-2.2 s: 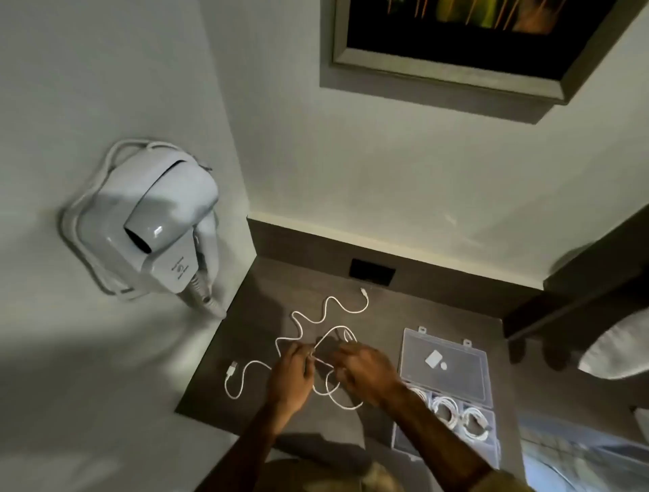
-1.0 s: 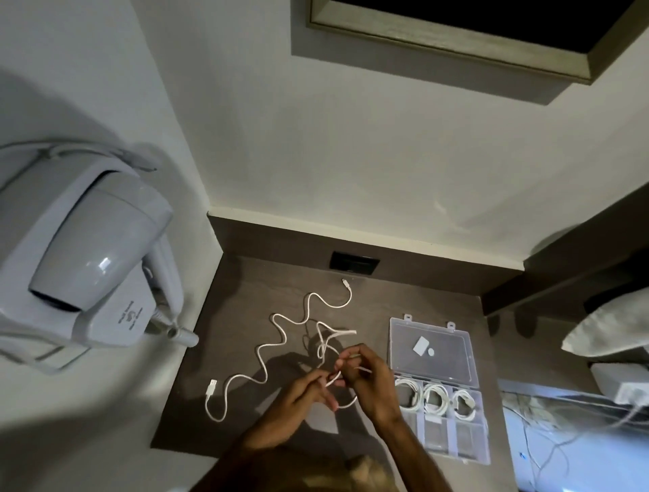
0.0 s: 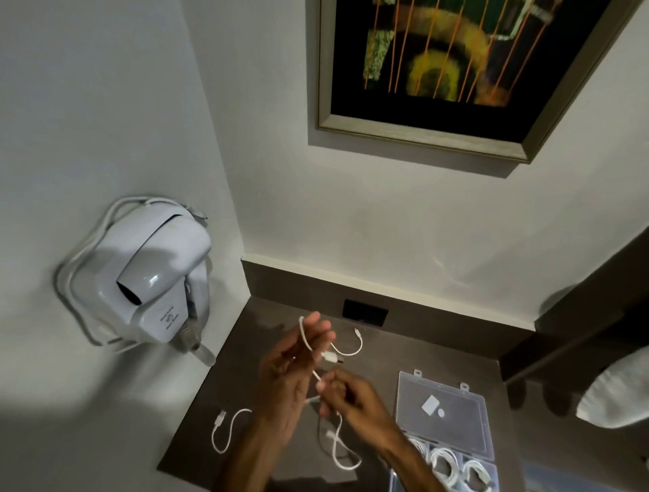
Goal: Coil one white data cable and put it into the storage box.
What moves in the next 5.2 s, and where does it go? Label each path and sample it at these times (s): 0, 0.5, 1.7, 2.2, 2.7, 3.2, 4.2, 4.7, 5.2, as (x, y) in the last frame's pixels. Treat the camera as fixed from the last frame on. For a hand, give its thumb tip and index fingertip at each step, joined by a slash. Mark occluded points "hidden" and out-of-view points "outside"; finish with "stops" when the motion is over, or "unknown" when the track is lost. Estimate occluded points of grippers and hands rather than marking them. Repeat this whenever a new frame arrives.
white data cable: (322, 383) (342, 354) (363, 355) (318, 316) (374, 348) (333, 307) (419, 366) (424, 350) (396, 340)
left hand: (324, 355)/(318, 321) (330, 362)/(346, 356) (339, 333)/(382, 364) (283, 286)/(324, 278) (347, 320)/(386, 338) (333, 313)/(351, 297) (420, 340)/(436, 357) (429, 353)/(442, 352) (406, 340)/(408, 341)
right hand: (321, 384)/(319, 393) (354, 345)/(351, 345) (387, 318)/(378, 323) (339, 398)/(329, 398) (408, 298)/(398, 301) (366, 384)/(366, 382) (425, 337)/(419, 333) (427, 322)/(421, 322) (393, 351)/(385, 338)

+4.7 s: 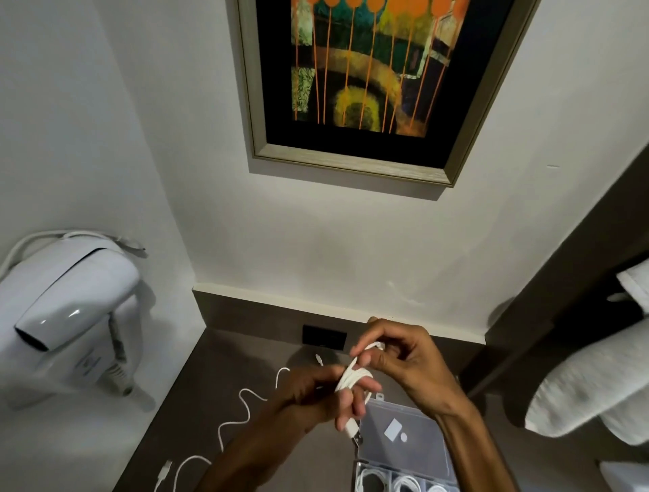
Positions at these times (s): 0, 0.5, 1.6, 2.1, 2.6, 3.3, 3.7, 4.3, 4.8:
white data cable: (354, 377) (331, 368) (375, 415) (384, 404) (368, 402) (390, 419) (396, 417) (390, 427) (387, 442)
left hand: (357, 380)/(373, 377) (334, 369)/(339, 369) (385, 417)/(403, 430) (391, 403)/(398, 403) (374, 407)/(390, 416) (404, 432)/(398, 380) (410, 426)/(399, 395) (388, 415)/(393, 403) (387, 430)/(388, 413)
right hand: (357, 347)/(352, 348) (333, 380)/(325, 366) (383, 387)/(367, 387) (385, 406)/(371, 388) (391, 423)/(385, 386) (411, 430)/(406, 409) (407, 426)/(406, 411) (411, 418)/(406, 400) (404, 439)/(399, 415)

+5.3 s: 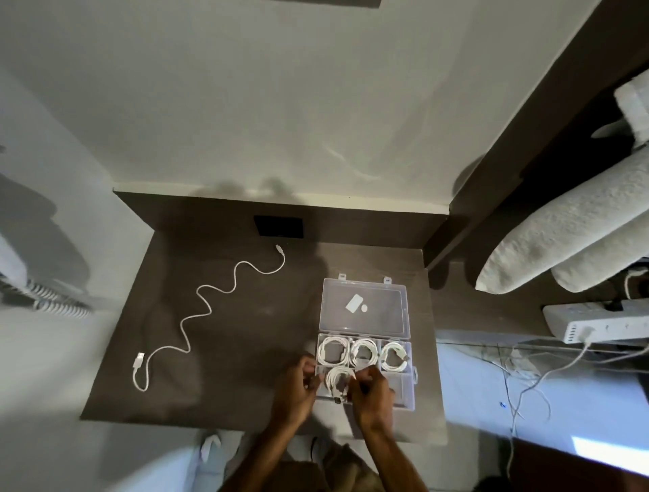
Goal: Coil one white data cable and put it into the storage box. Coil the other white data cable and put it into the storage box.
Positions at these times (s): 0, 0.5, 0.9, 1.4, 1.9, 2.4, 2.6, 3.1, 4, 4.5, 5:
white data cable: (205, 302) (205, 302) (205, 302) (205, 302) (205, 302) (205, 314) (192, 305) (168, 278) (175, 237) (205, 249) (159, 218)
left hand: (323, 378)/(319, 370) (325, 393)/(323, 381) (321, 387)/(322, 385) (317, 389)/(322, 385) (173, 380)/(166, 360) (140, 389)/(142, 385) (115, 356)/(129, 355) (102, 262)/(84, 221) outside/(102, 188) (7, 205)/(175, 222) (13, 184)/(154, 194)
right hand: (354, 382)/(354, 381) (337, 382)/(338, 375) (340, 407)/(343, 379) (333, 390)/(332, 381) (232, 320)/(229, 321) (149, 379)/(152, 378) (147, 331)/(137, 336) (151, 297)/(138, 319) (135, 265)/(134, 286) (167, 155)/(158, 171) (143, 251)/(148, 247)

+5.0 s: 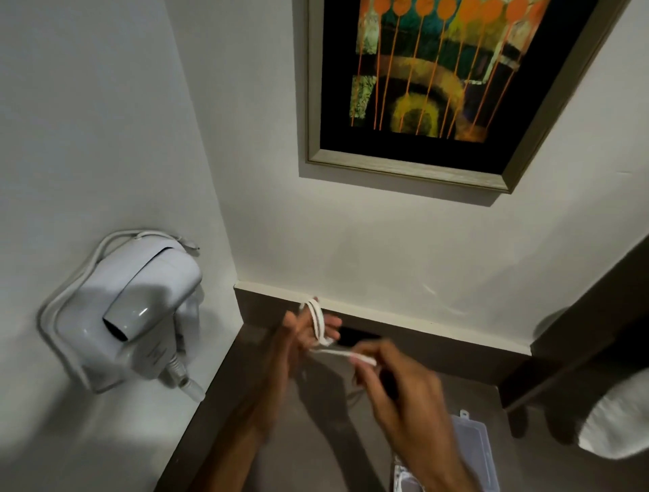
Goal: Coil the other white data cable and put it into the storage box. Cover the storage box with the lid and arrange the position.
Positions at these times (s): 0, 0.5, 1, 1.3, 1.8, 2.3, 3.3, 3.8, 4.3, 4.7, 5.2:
white data cable: (318, 328) (333, 327) (370, 344) (352, 326) (393, 364) (360, 350) (374, 367) (414, 375) outside outside outside
left hand: (306, 307)/(345, 315) (280, 295)/(349, 300) (333, 323)/(387, 334) (290, 299)/(371, 302) (403, 373)/(420, 361) (345, 334)/(359, 363) (368, 353)/(374, 348) (392, 358)/(402, 335) (423, 487)/(426, 481) outside outside
right hand: (352, 361)/(346, 357) (336, 385)/(328, 386) (395, 296)/(393, 298) (343, 361)/(335, 384) (395, 333)/(388, 330) (370, 353)/(361, 328) (383, 359)/(374, 348) (418, 375)/(417, 359) outside outside outside

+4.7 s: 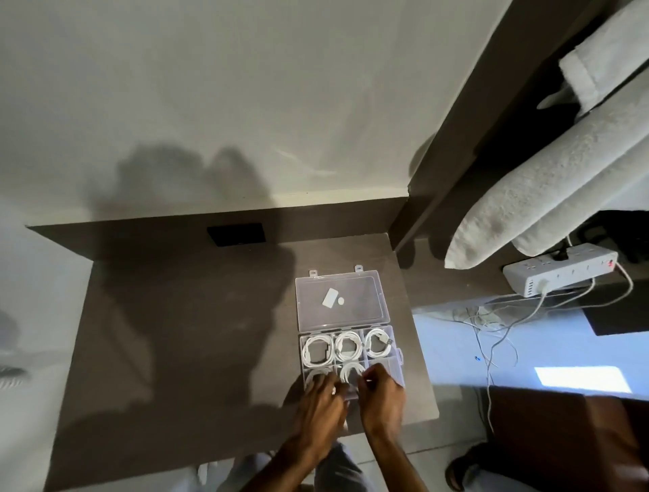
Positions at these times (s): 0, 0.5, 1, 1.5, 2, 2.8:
white data cable: (352, 375) (358, 370) (367, 370) (366, 347) stops
left hand: (346, 397)/(349, 383) (351, 401)/(347, 370) (345, 399)/(358, 368) (289, 299)/(289, 297) (309, 350)/(314, 334) (330, 386)/(315, 341)
right hand: (362, 379)/(362, 380) (352, 406)/(358, 381) (364, 389)/(364, 380) (383, 393)/(399, 365) (393, 367)/(401, 339) (377, 374)/(378, 338)

